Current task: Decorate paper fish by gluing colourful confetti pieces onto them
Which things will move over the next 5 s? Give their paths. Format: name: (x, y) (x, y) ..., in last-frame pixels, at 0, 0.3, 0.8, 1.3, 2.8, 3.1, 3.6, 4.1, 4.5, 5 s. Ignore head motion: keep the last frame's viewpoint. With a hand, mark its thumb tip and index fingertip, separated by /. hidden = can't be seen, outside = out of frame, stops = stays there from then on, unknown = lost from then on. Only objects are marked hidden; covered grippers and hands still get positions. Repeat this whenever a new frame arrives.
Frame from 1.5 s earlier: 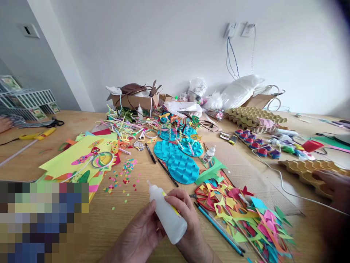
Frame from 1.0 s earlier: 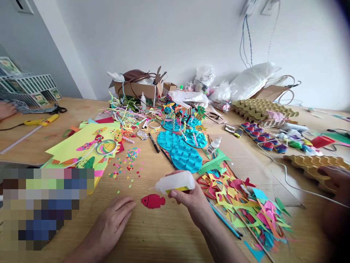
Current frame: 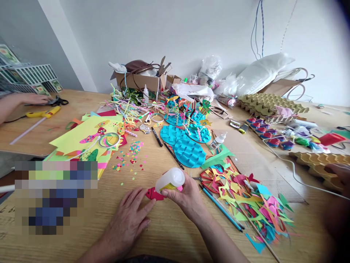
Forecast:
white glue bottle with yellow label: (170, 180) (169, 180) (166, 181) (162, 182) (167, 182) (164, 181) (163, 180) (162, 181) stops
right hand: (161, 191)/(168, 182) (159, 190)/(167, 182) (157, 191)/(163, 185) (154, 194)/(159, 185) (157, 195)/(163, 180) (155, 194)/(162, 182) (153, 191)/(160, 184) (154, 191)/(161, 185) (153, 192)/(159, 187) (151, 192)/(159, 187)

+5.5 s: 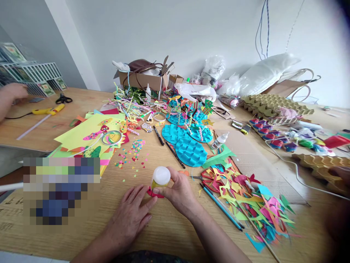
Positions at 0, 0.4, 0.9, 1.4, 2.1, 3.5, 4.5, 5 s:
white glue bottle with yellow label: (160, 178) (160, 177) (161, 176) (161, 181) (161, 184) (168, 175) (164, 178) (162, 181)
right hand: (152, 189)/(158, 182) (152, 188)/(159, 182) (153, 186)/(159, 179) (151, 193)/(158, 185) (152, 195)/(159, 186) (159, 185)/(166, 176) (156, 188)/(163, 182) (154, 191)/(162, 185)

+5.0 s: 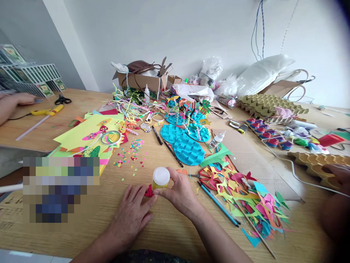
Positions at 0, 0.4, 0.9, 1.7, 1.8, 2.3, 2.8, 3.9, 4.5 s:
white glue bottle with yellow label: (160, 179) (159, 178) (157, 175) (153, 177) (155, 177) (155, 179) (158, 182) (157, 180) (162, 182)
left hand: (153, 211)/(157, 197) (153, 211)/(157, 197) (153, 211)/(157, 197) (152, 210)/(156, 198) (152, 210)/(156, 198) (143, 212)/(149, 197) stops
right hand: (152, 189)/(160, 182) (151, 187)/(158, 181) (149, 185)/(156, 177) (146, 187)/(153, 180) (147, 188)/(153, 179) (148, 189)/(155, 181) (149, 193)/(156, 184) (149, 190)/(156, 182) (153, 194)/(160, 183)

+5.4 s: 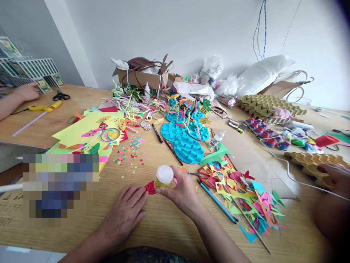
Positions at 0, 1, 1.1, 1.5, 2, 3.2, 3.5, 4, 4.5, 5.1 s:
white glue bottle with yellow label: (164, 177) (164, 172) (164, 172) (160, 168) (160, 170) (160, 169) (155, 171) (154, 171) (154, 173) (154, 174)
left hand: (143, 209)/(149, 194) (153, 210)/(157, 194) stops
right hand: (155, 188)/(162, 178) (155, 183)/(164, 175) (156, 183)/(164, 175) (152, 179)/(158, 167) (154, 178)/(160, 172) (154, 178)/(161, 172) (149, 180)/(156, 173) (146, 180)/(153, 173) (147, 184)/(154, 176) (147, 185)/(153, 178)

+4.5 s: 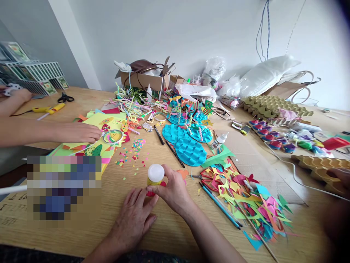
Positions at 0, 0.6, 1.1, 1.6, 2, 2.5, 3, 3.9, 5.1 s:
white glue bottle with yellow label: (155, 175) (156, 176) (158, 173) (155, 174) (162, 172) (166, 172) (168, 172) (165, 170) (167, 177)
right hand: (148, 187)/(155, 179) (148, 187)/(155, 180) (150, 183)/(157, 174) (147, 184)/(155, 177) (153, 182)/(161, 174) (159, 181)/(165, 174) (161, 179)/(165, 172) (158, 180)/(164, 172) (158, 186)/(165, 180)

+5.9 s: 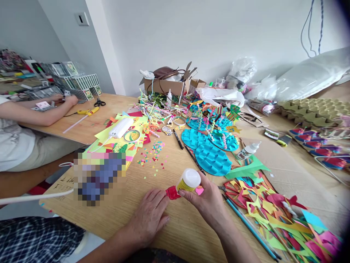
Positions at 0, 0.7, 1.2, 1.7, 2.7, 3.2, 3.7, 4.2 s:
white glue bottle with yellow label: (189, 181) (188, 182) (188, 181) (187, 182) (187, 184) (178, 185) (176, 178) (174, 177)
right hand: (181, 188)/(185, 182) (180, 188)/(185, 183) (180, 188)/(185, 183) (179, 190)/(185, 183) (177, 194)/(185, 184) (169, 194)/(177, 186) (169, 186)/(175, 179) (167, 186)/(175, 179)

